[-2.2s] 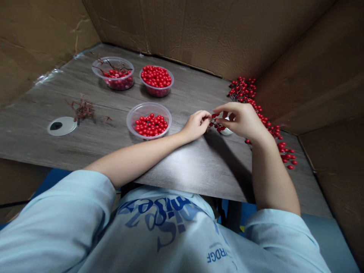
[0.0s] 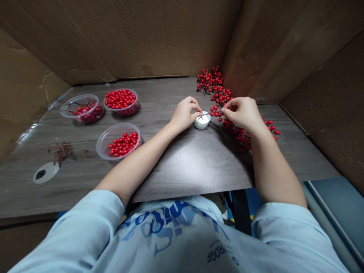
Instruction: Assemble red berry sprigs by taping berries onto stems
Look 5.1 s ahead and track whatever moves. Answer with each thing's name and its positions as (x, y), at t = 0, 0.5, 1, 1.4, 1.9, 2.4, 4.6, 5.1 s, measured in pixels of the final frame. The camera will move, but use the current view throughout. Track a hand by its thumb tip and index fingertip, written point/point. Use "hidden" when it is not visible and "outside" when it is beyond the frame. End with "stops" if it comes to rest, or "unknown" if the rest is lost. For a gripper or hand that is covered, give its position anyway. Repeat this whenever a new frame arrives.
red berry sprig: (214, 112) (214, 116) (215, 115) (214, 116) (215, 112) (214, 104) (173, 106) (175, 106)
left hand: (201, 113)/(201, 114) (202, 118)/(203, 117) (203, 115)/(204, 116) (202, 118)/(203, 117) (202, 113)/(202, 112) (201, 109)/(199, 111) (174, 119)/(174, 122) (176, 120)/(176, 122)
right hand: (222, 109)/(223, 112) (222, 112)/(221, 114) (222, 110)/(223, 112) (221, 112)/(221, 113) (223, 109)/(223, 111) (225, 103)/(226, 107) (119, 146)/(114, 144) (123, 145)/(123, 147)

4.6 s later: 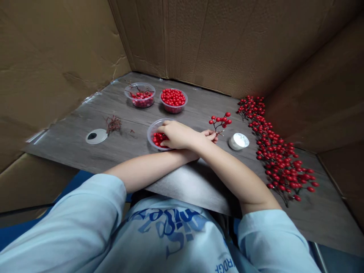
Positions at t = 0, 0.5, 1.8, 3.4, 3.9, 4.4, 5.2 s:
right hand: (164, 140)/(159, 136) (164, 139)/(162, 140) (164, 136)/(155, 134) (166, 129)/(164, 132) (166, 134)/(162, 139) (161, 133)/(158, 135) (156, 128)/(155, 131)

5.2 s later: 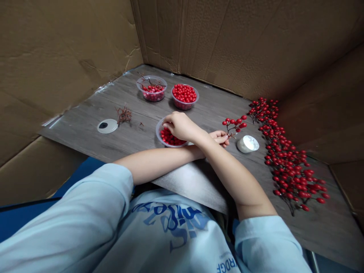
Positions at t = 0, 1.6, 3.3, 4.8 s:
red berry sprig: (234, 125) (225, 124) (227, 125) hidden
red berry: hidden (234, 138) (239, 143) hidden
right hand: (167, 124)/(165, 126) (237, 138)/(231, 136) (242, 144)/(237, 142) (172, 135)/(170, 136)

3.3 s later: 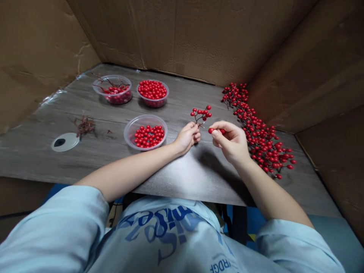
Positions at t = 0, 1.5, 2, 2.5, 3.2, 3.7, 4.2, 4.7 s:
red berry sprig: (201, 114) hidden hidden (201, 115) (201, 115) (209, 121) (210, 122) (211, 123)
red berry: (210, 130) hidden hidden (183, 135) (212, 129) stops
right hand: (212, 131)/(209, 129) (144, 135)/(143, 137) (146, 136)/(142, 139) (182, 136)/(180, 136) (212, 130)/(211, 129) (213, 130)/(212, 129) (212, 131)/(211, 131) (212, 132)/(212, 137)

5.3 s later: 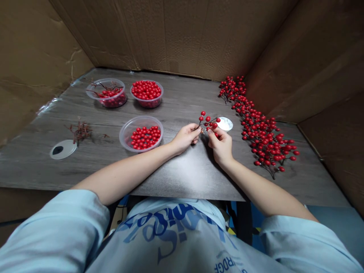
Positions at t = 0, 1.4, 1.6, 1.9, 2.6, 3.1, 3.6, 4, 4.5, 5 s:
red berry sprig: (208, 121) (197, 114) (197, 113) (197, 114) (206, 119) (207, 120) (208, 123) (209, 124) (209, 125) (194, 113)
red berry: (208, 129) (199, 120) (199, 120) (199, 120) hidden hidden hidden hidden hidden hidden
red berry: hidden hidden (208, 132) (205, 133) (205, 133) (205, 133) (206, 133) (206, 134) (206, 133) (198, 124)
left hand: (204, 128)/(201, 131) (195, 123)/(193, 125) (195, 123)/(193, 125) (195, 123)/(193, 126) (201, 127)/(197, 131) (199, 128)/(197, 132) (199, 129)/(198, 132) (199, 130)/(198, 133) (200, 130)/(199, 133) (192, 122)/(191, 125)
right hand: (208, 130)/(206, 130) (207, 131)/(209, 122) (202, 133)/(207, 129) (200, 135)/(206, 131) (200, 135)/(208, 132) (200, 134)/(207, 133) (200, 135)/(208, 133) (200, 135)/(206, 133) (200, 135)/(205, 133) (202, 137)/(204, 127)

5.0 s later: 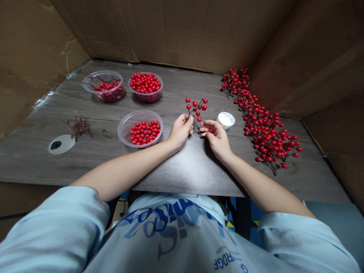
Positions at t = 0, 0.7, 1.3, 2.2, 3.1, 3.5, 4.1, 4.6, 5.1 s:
red berry sprig: (196, 108) (196, 108) (196, 108) (208, 117) (211, 123) (211, 123) (211, 124) (214, 120) (219, 113)
red berry: (211, 131) (209, 131) (209, 126) (205, 126) (205, 130) (206, 132) (206, 132) (208, 129) (216, 124)
left hand: (193, 117)/(192, 120) (193, 117)/(191, 120) (192, 116)/(192, 120) (199, 123)/(198, 125) (197, 126)/(199, 128) (197, 127)/(199, 128) (198, 127)/(200, 129) (200, 124)/(202, 122) (206, 122)/(206, 123)
right hand: (203, 133)/(205, 123) (199, 132)/(207, 129) (206, 128)/(208, 124) (204, 129)/(205, 125) (204, 129)/(204, 129) (204, 130)/(205, 130) (204, 129)/(205, 130) (208, 126)/(209, 124) (217, 122)/(220, 116)

